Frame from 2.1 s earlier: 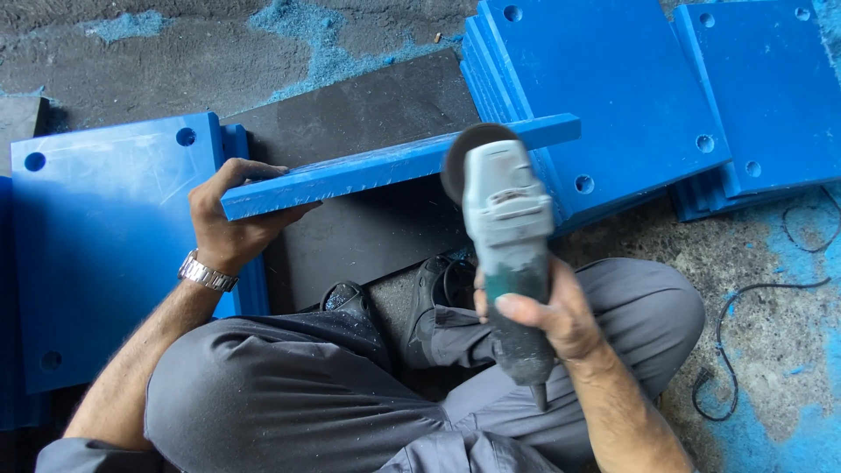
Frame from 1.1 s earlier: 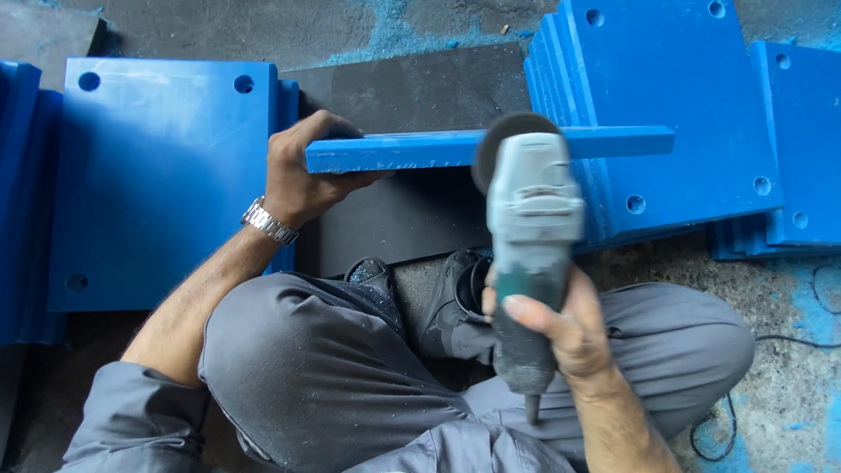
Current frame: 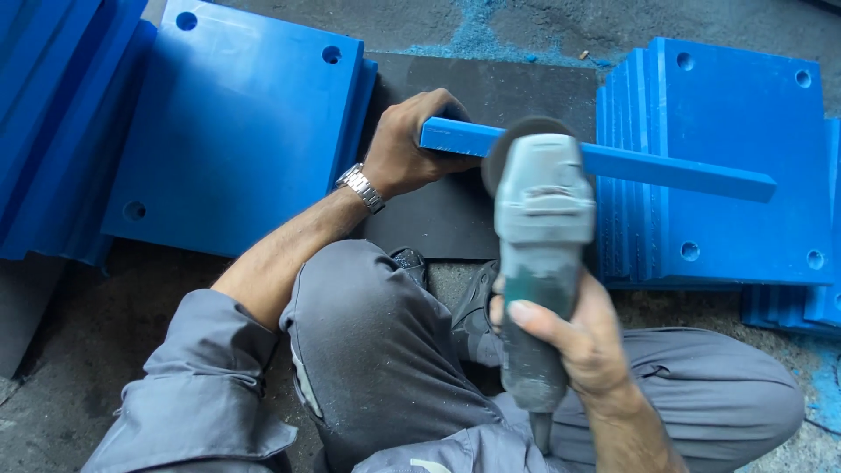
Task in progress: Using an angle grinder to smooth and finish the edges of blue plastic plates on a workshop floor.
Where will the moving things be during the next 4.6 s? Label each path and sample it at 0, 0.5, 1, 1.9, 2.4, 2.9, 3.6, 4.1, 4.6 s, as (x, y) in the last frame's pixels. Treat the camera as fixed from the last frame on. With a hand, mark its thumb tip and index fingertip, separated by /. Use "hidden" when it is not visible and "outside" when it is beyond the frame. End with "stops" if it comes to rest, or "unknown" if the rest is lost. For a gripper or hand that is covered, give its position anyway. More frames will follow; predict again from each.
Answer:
angle grinder: (540, 250) (552, 254) (519, 236) (509, 250) outside outside (772, 214) (761, 218) (763, 221)
blue plastic plate with corner holes: (598, 160) (607, 164) (600, 160) (595, 161) (595, 168) (625, 125) (608, 107) (610, 116) (612, 118)
left hand: (478, 157)/(456, 119) (476, 160)/(459, 120) (477, 160)/(460, 116) (469, 153)/(456, 120) (481, 171)/(472, 131) (527, 105)/(522, 45) (555, 107)/(541, 55) (552, 121)/(545, 65) (550, 121)/(544, 69)
right hand: (523, 312)/(514, 274) (532, 304)/(524, 268) (509, 297)/(503, 258) (506, 295)/(476, 271) outside/(783, 288) outside (719, 251)/(791, 222) (706, 255)/(779, 224) (720, 262)/(779, 245)

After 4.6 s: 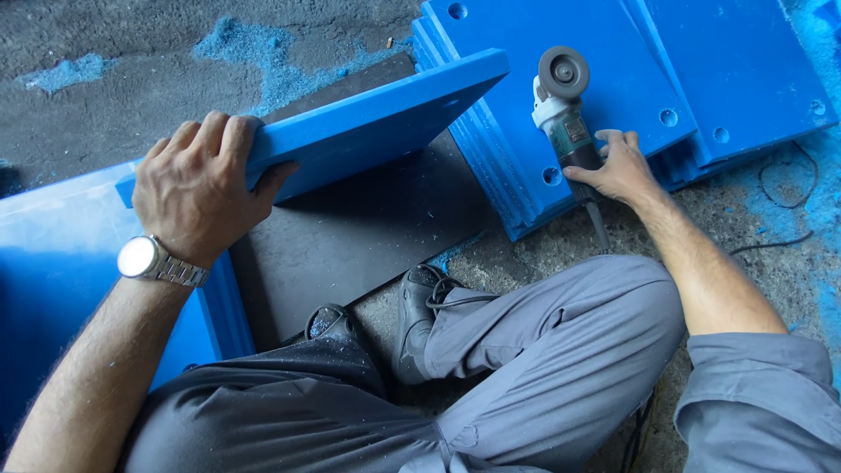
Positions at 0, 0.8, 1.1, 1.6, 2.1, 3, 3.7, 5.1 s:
angle grinder: (566, 126) (549, 119) (549, 119) (549, 119) (549, 119) (549, 119) (565, 96) (591, 89)
blue plastic plate with corner holes: (342, 138) (348, 136) (251, 134) (246, 120) (228, 109) (321, 158) (365, 163) (341, 137)
left hand: (288, 172)/(241, 139) (296, 168)/(247, 135) (283, 133)/(213, 91) (311, 91)/(255, 14) (208, 41)/(206, 37) (236, 198)/(204, 146) (366, 183)/(364, 145) (344, 157)/(314, 118)
right hand: (564, 175)/(604, 131) (517, 36)/(456, 70) (412, 45)/(401, 83) (398, 131)/(393, 137) (371, 132)/(378, 109) (396, 127)/(370, 115) (557, 117)/(577, 109) (587, 126)/(559, 113)

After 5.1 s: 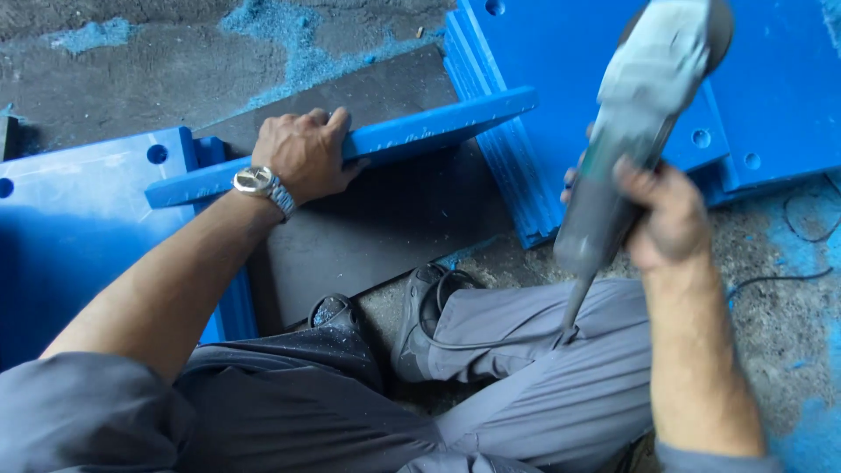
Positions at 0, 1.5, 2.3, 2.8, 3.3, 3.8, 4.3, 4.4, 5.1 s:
angle grinder: (633, 127) (581, 200) (512, 214) (474, 221) (424, 227) (427, 225) (433, 231) (413, 229) (370, 231)
blue plastic plate with corner holes: (361, 147) (375, 169) (364, 170) (359, 162) (365, 162) (377, 150) (376, 151) (374, 149) (360, 150)
left hand: (363, 168)/(336, 126) (373, 193)/(352, 150) (375, 190)/(352, 145) (359, 184)/(333, 145) (313, 198)/(280, 165) (304, 191)/(273, 158) (304, 192)/(274, 150) (304, 191)/(273, 152) (271, 196)/(236, 168)
right hand: (626, 166)/(593, 146) (561, 216)/(551, 211) (505, 237)/(502, 229) (470, 239)/(469, 233) (427, 245)/(433, 234) (431, 241)/(434, 229) (435, 242)/(438, 234) (425, 246)/(427, 239) (386, 243)/(393, 236)

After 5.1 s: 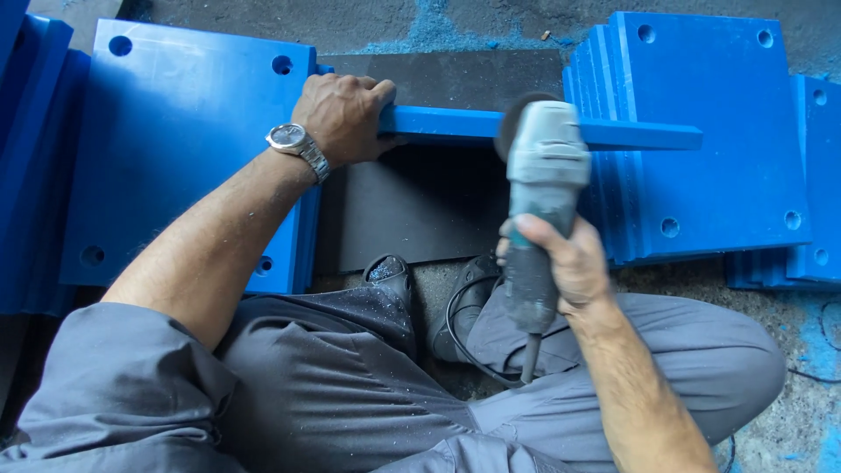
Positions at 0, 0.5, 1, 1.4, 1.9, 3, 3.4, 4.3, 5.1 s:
angle grinder: (541, 204) (464, 198) (434, 197) (451, 210) (435, 212) (424, 214) (356, 214) (500, 227) outside
left hand: (394, 140)/(375, 101) (368, 130)/(340, 99) (356, 133)/(337, 102) (362, 134)/(338, 101) (364, 137)/(340, 104) (364, 136)/(347, 104) (362, 141)/(342, 107) (368, 143)/(351, 111) (397, 133)/(393, 93)
right hand: (527, 222)/(516, 218) (451, 221)/(451, 218) (416, 219)/(423, 212) (432, 228)/(436, 225) (416, 231)/(424, 225) (410, 233)/(419, 224) (345, 226)/(350, 227) (495, 227)/(479, 232) outside

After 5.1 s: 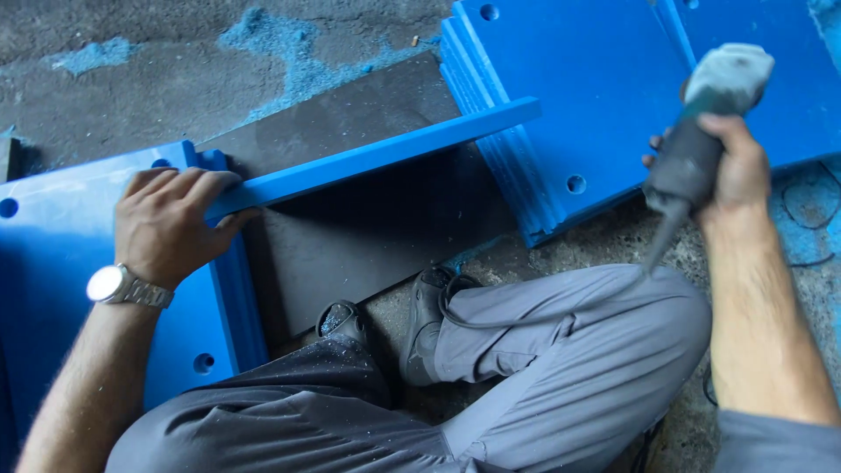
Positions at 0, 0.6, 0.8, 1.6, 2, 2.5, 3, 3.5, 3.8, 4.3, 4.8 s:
angle grinder: (707, 121) (628, 104) (621, 113) (604, 109) (596, 117) (571, 140) stops
blue plastic plate with corner holes: (361, 160) (367, 122) (367, 123) (369, 126) (369, 130) (358, 136) (356, 207) (364, 198) (312, 204) (146, 335) (50, 345)
left hand: (253, 213)/(227, 181) (322, 151)/(288, 114) (320, 150)/(284, 115) (320, 155)/(287, 119) (321, 157)/(287, 122) (314, 171)/(285, 138) (240, 232)/(242, 239) (284, 242)/(281, 267) (245, 275)/(228, 290) (137, 472)/outside (95, 457)/outside
right hand: (704, 120)/(686, 113) (608, 153)/(659, 104) (604, 156)/(652, 106) (589, 162)/(630, 103) (575, 125)/(592, 96) (540, 100)/(506, 120) (520, 160)/(519, 149) (517, 169)/(521, 159) (486, 177)/(480, 155) (310, 224)/(305, 212) (168, 241)/(181, 232)

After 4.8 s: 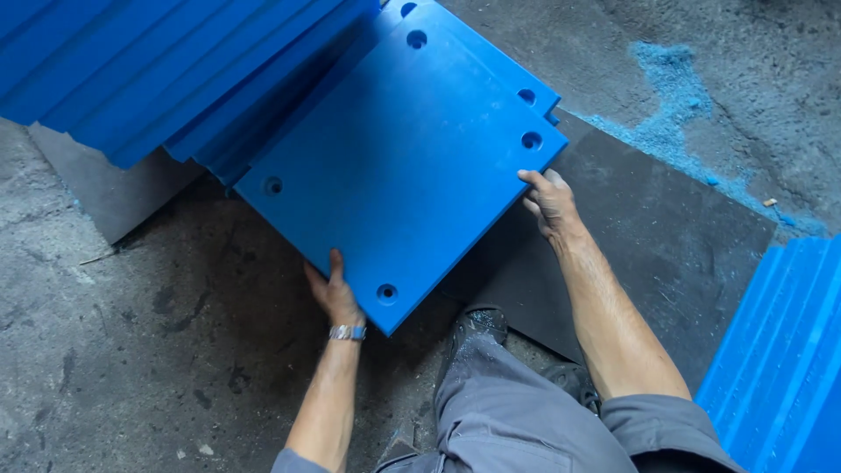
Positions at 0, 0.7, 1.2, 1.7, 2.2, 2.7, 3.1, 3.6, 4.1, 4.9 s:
blue plastic plate with corner holes: (401, 164) (627, 236) stops
blue plastic plate with corner holes: outside outside outside outside outside outside outside outside outside (802, 449)
left hand: (339, 256)/(306, 255) (490, 239)/(471, 189) outside unknown
right hand: (522, 174)/(525, 171) (541, 269)/(538, 259) (807, 459)/(812, 430) outside outside outside outside outside (759, 456)/outside outside

